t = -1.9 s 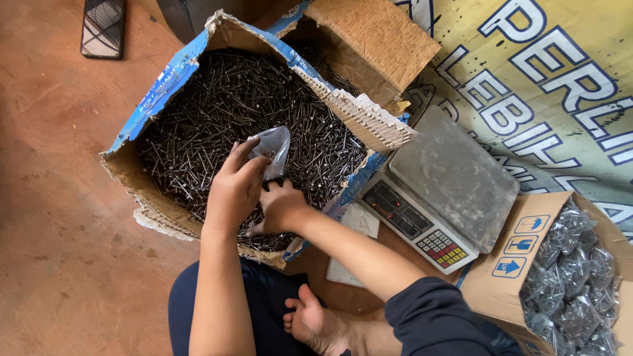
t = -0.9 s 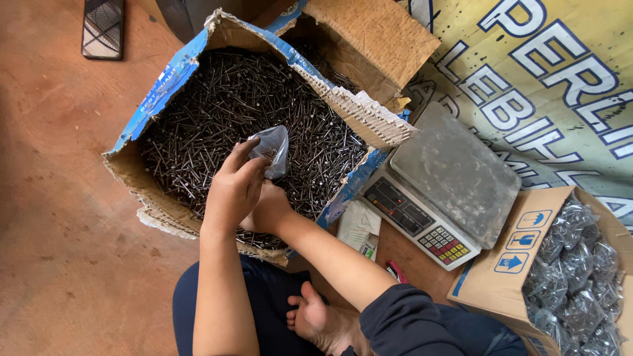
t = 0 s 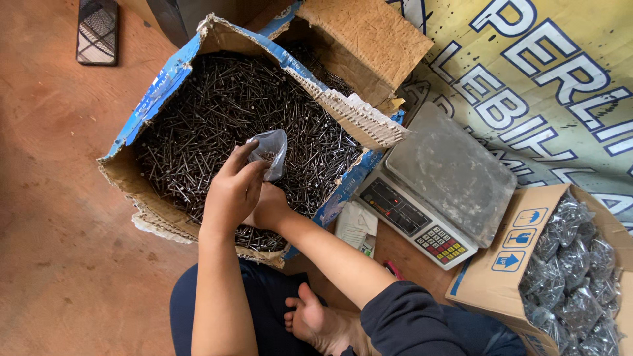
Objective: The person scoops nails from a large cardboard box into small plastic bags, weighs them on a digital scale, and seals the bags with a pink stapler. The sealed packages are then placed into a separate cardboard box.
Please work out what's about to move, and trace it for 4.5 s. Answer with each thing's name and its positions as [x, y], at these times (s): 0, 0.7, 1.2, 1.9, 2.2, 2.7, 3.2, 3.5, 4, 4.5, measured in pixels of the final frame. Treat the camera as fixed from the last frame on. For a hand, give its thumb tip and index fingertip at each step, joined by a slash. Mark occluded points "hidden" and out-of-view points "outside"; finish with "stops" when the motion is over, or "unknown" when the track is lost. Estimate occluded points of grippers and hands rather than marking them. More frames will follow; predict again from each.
small clear plastic bag of nails: [270, 153] [270, 154] [269, 154] [263, 155] [264, 155] [277, 159] [269, 164] stops
handful of dark nails: hidden hidden hidden hidden [279, 197] [303, 162] [282, 155] [278, 155] [269, 161] hidden
left hand: [263, 167]/[266, 167] [261, 167]/[268, 167] [259, 167]/[266, 168] [255, 172]/[260, 171] [257, 173]/[261, 170] [271, 181]/[279, 181] stops
right hand: [237, 205]/[243, 196] [237, 209]/[238, 198] [237, 204]/[235, 192] [254, 220]/[247, 202] [286, 214]/[281, 194] [316, 170]/[300, 152] [293, 157]/[273, 134] [284, 162]/[270, 144] [276, 163]/[263, 153] [278, 165]/[268, 160]

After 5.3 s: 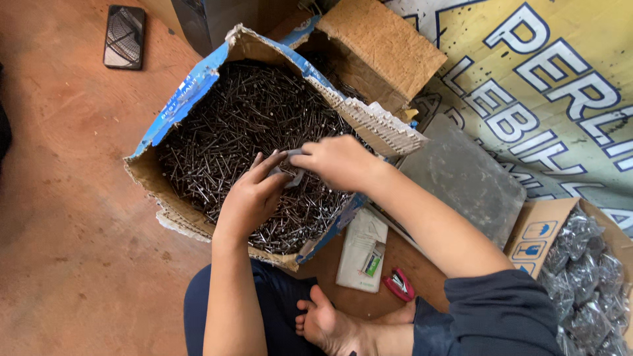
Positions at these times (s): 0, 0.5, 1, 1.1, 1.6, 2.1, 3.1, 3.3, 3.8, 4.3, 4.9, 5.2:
small clear plastic bag of nails: [290, 168] [288, 169] [292, 170] [300, 170] [347, 208] [498, 186] [479, 187] [479, 187] [479, 187] [481, 187] [495, 177] [461, 228]
left hand: [284, 179]/[292, 178] [266, 167]/[269, 163] [274, 152]/[276, 152] [270, 151]/[264, 155] [315, 191]/[322, 189] [500, 170]/[504, 170] [397, 280]/[412, 261] [387, 287]/[396, 265] [385, 285]/[392, 265] [439, 226]/[463, 217] [480, 185]/[480, 190] [481, 205]/[480, 197]
right hand: [316, 161]/[291, 159] [316, 149]/[300, 153] [340, 149]/[314, 149] [345, 158]/[315, 164] [406, 207]/[411, 207] [558, 194]/[553, 198] [427, 278]/[427, 271] [415, 281]/[416, 274] [409, 280]/[409, 273] [475, 230]/[476, 221] [507, 200]/[503, 196] [504, 201]/[512, 197]

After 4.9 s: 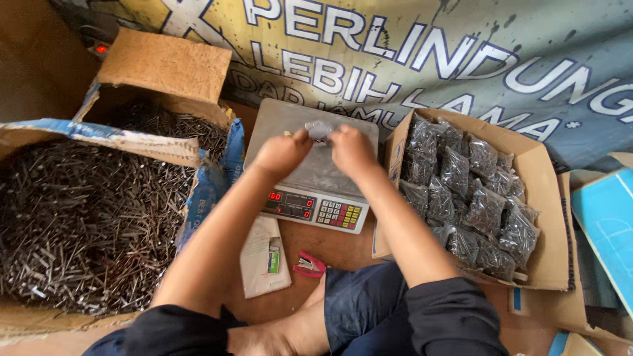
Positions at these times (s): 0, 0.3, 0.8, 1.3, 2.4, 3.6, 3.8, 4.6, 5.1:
small clear plastic bag of nails: [318, 132] [245, 201] [81, 228] [96, 213] [81, 218] [76, 214] [83, 214] [78, 217] [72, 221]
handful of dark nails: hidden hidden hidden hidden hidden [90, 229] [58, 211] [55, 206] [49, 204]
left hand: [298, 147]/[301, 151] [212, 179]/[215, 171] [43, 249]/[49, 235] [77, 232]/[84, 226] [68, 238]/[71, 231] [67, 242]/[69, 236] [77, 243]/[77, 236] [76, 243]/[79, 236] [68, 245]/[75, 241]
right hand: [336, 146]/[331, 144] [251, 162]/[248, 156] [95, 210]/[87, 208] [123, 288]/[115, 262] [137, 272]/[144, 265] [103, 237]/[85, 225] [74, 220]/[52, 206] [66, 204]/[46, 201] [55, 198]/[35, 205]

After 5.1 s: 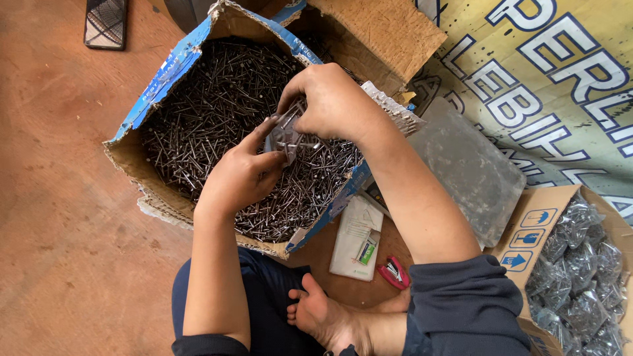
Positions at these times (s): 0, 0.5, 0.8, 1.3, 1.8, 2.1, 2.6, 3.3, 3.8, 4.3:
small clear plastic bag of nails: [283, 140] [283, 144] [281, 146] [280, 146] [279, 148] [278, 147] [278, 152] [315, 152] [329, 172] [437, 213]
left hand: [279, 164]/[283, 162] [277, 166]/[285, 161] [276, 164]/[285, 161] [275, 165]/[284, 159] [275, 165]/[283, 159] [273, 164]/[280, 159] [262, 161]/[261, 146] [285, 150]/[297, 150] [317, 173]/[321, 176] [467, 201]/[457, 195]
right hand: [302, 118]/[279, 115] [289, 113]/[267, 111] [278, 114]/[266, 115] [290, 130]/[277, 129] [299, 129]/[276, 134] [299, 131]/[291, 141] [310, 133]/[310, 140] [370, 144]/[362, 143] [391, 178]/[377, 170] [510, 224]/[506, 218]

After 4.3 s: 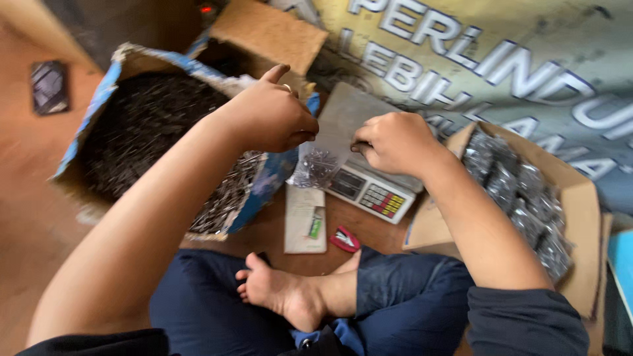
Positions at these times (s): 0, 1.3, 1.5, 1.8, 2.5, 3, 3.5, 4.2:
small clear plastic bag of nails: [318, 161] [384, 139] [384, 139] [384, 139] [387, 131] [388, 135] [387, 141] [389, 144]
few dark nails: hidden hidden hidden hidden hidden hidden [368, 185] [362, 232]
left hand: [309, 136]/[305, 135] [339, 243]/[342, 219] [335, 248]/[339, 224] [338, 248]/[339, 223] [366, 171]/[361, 163] [367, 173]/[360, 165] [364, 174]/[369, 177] [340, 222]/[350, 221]
right hand: [358, 148]/[359, 146] [354, 236]/[350, 223] [349, 234]/[347, 222] [358, 216]/[357, 198] [372, 156]/[377, 146] [379, 164]/[380, 160] [386, 166]/[387, 167] [366, 237]/[365, 234]

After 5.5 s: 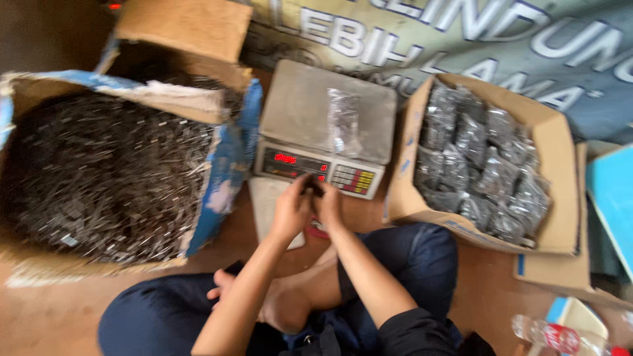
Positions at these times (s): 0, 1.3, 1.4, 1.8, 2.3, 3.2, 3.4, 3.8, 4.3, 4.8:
small clear plastic bag of nails: [343, 119] [333, 201] [332, 199] [331, 197] [333, 200] [332, 199] [334, 200] [334, 200] [332, 201] [335, 195]
left hand: [310, 190]/[312, 175] [317, 195]/[315, 193] [317, 194]/[314, 194] [317, 193]/[315, 194] [317, 196]/[318, 200] [319, 194]/[324, 197] [319, 195]/[323, 197] [322, 196]/[327, 199] [322, 196]/[325, 202] [325, 204]/[325, 170]
right hand: [308, 189]/[305, 182] [357, 199]/[354, 201] [357, 197]/[353, 198] [355, 197]/[349, 197] [345, 200]/[347, 199] [342, 197]/[341, 194] [347, 195]/[345, 193] [346, 199]/[344, 193] [339, 190]/[337, 194] [347, 213]/[356, 164]

